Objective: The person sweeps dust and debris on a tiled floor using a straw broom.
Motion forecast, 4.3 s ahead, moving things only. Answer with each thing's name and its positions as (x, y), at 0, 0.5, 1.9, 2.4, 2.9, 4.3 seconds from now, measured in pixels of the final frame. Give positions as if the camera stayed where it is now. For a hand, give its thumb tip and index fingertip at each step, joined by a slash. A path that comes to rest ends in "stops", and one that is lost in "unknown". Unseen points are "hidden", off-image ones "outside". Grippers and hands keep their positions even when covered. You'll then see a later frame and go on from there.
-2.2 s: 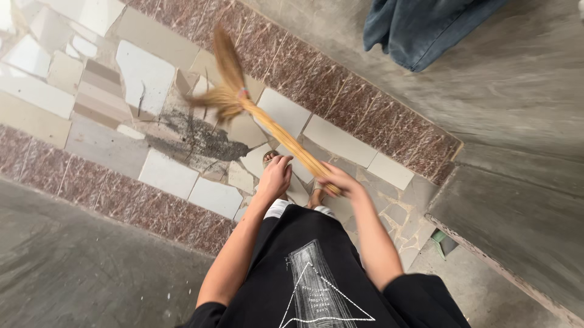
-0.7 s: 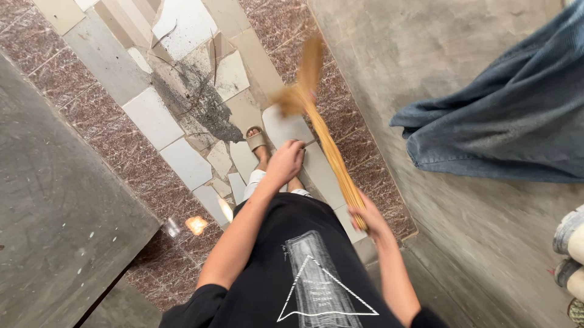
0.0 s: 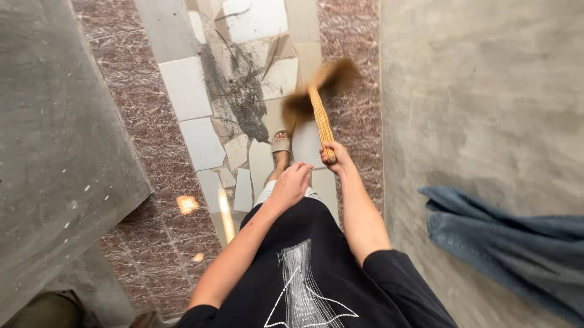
straw broom: (317, 100) (276, 50) (219, 125) (236, 243) (215, 155) (187, 224)
pile of gray dust and debris: (242, 91) (221, 91) (194, 155) (169, 190) (161, 204) (232, 47)
left hand: (307, 176)/(311, 167) (280, 143)/(279, 132) (276, 214)/(266, 209) (260, 247)/(252, 242) (271, 265)/(263, 260) (224, 281)/(213, 279)
right hand: (323, 141)/(323, 141) (347, 143)/(344, 120) (307, 139)/(287, 118) (285, 218)/(278, 214) (270, 172)/(259, 154) (267, 215)/(248, 195)

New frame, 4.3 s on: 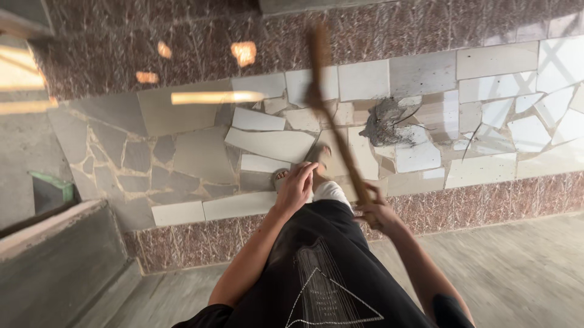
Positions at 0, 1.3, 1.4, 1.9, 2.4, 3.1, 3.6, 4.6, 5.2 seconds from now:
straw broom: (327, 114) (305, 52) (269, 47) (412, 14) (345, 3) (456, 1) (292, 16) (189, 8) outside
left hand: (311, 174)/(314, 163) (380, 55)/(387, 44) (382, 46)/(390, 34) (348, 11)/(354, 4) (402, 11)/(410, 5) (403, 22)/(408, 13) (380, 12)/(383, 1) outside outside
right hand: (359, 208)/(366, 184) (373, 120)/(363, 103) (333, 100)/(325, 90) (385, 55)/(388, 55) (378, 91)/(374, 82) (438, 69)/(447, 62) (377, 76)/(364, 65) (248, 51)/(253, 37) (52, 7)/(57, 9)

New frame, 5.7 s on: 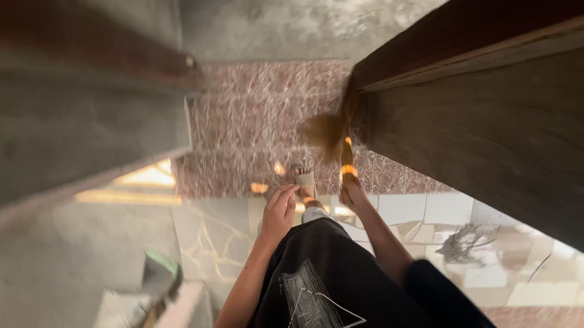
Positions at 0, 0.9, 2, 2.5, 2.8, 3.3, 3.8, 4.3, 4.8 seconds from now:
straw broom: (346, 141) (360, 163) (364, 169) (359, 218) (340, 213) (376, 301) (233, 316) (386, 288) outside
left hand: (292, 197)/(295, 187) (303, 163)/(314, 158) (336, 223)/(348, 221) (340, 240)/(348, 237) (356, 262)/(365, 261) (382, 312)/(387, 314) (383, 311)/(380, 311) (386, 305)/(383, 307) outside
right hand: (341, 180)/(344, 172) (324, 196)/(335, 191) (337, 180)/(336, 178) (301, 281)/(314, 270) (325, 242)/(324, 235) (304, 298)/(300, 296) (246, 282)/(243, 276) (355, 264)/(352, 260) (242, 309)/(239, 301)

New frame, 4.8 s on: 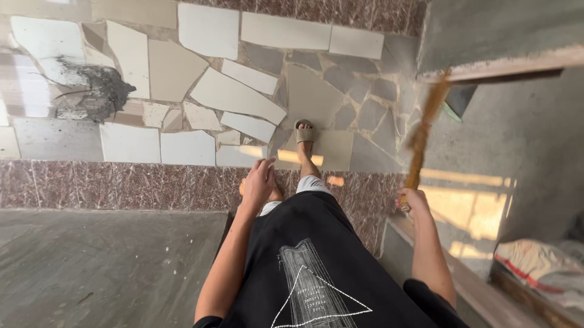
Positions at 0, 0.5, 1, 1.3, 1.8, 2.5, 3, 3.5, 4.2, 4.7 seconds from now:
straw broom: (421, 141) (296, 70) (359, 35) (431, 24) outside outside outside outside outside outside
left hand: (271, 170)/(271, 161) (301, 126)/(300, 118) (322, 80)/(323, 72) (294, 61)/(296, 53) (230, 24)/(230, 16) outside outside outside outside outside
right hand: (397, 188)/(397, 189) (307, 119)/(308, 123) (386, 119)/(387, 110) (397, 78)/(400, 81) (256, 38)/(257, 39) outside outside outside outside outside

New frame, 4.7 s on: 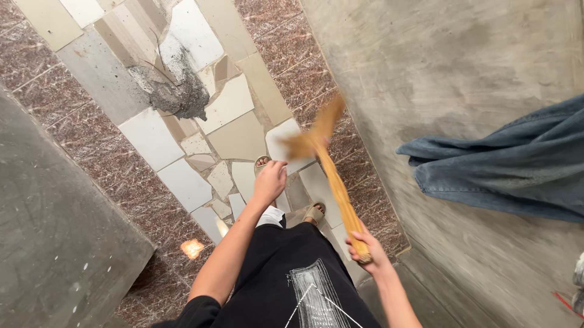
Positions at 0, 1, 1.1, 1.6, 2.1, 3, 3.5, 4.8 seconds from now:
straw broom: (328, 166) (194, 110) (190, 147) (217, 161) (148, 42) (164, 124) (115, 196) (116, 282)
pile of gray dust and debris: (175, 89) (175, 89) (175, 89) (175, 89) (155, 89) (147, 23) stops
left hand: (285, 169)/(286, 163) (209, 163)/(208, 157) (203, 166)/(200, 159) (237, 170)/(232, 167) (227, 156)/(221, 154) (209, 185)/(203, 182) (176, 229)/(169, 226) (64, 252)/(59, 250)
right hand: (354, 233)/(354, 214) (295, 162)/(284, 138) (295, 160)/(281, 143) (249, 119)/(241, 115) (195, 10)/(192, 6) (199, 93)/(202, 93) (173, 158)/(165, 155) (129, 213)/(131, 217)

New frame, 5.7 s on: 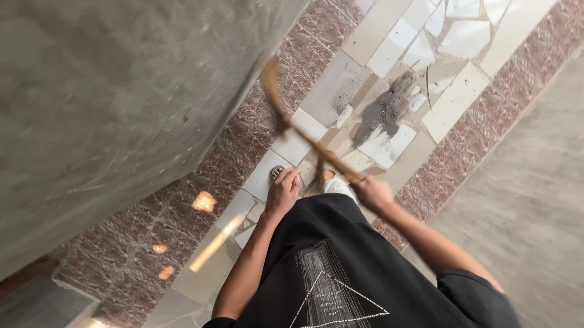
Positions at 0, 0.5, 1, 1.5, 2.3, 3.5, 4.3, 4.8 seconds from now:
straw broom: (299, 132) (322, 114) (401, 67) (342, 78) (458, 104) (446, 94) (411, 233) (469, 148)
pile of gray dust and debris: (385, 109) (385, 109) (385, 109) (385, 109) (393, 109) (428, 89) (452, 98) (452, 98)
left hand: (297, 177)/(299, 169) (309, 171)/(310, 165) (367, 125)/(370, 118) (372, 113)/(371, 107) (449, 89)/(451, 88) (426, 55)/(425, 59) (433, 121)/(432, 122) (447, 132)/(447, 132)
right hand: (354, 183)/(350, 182) (365, 141)/(357, 139) (425, 121)/(420, 122) (373, 109)/(374, 112) (439, 179)/(434, 192) (418, 93)/(412, 93) (386, 225)/(381, 227) (432, 165)/(426, 165)

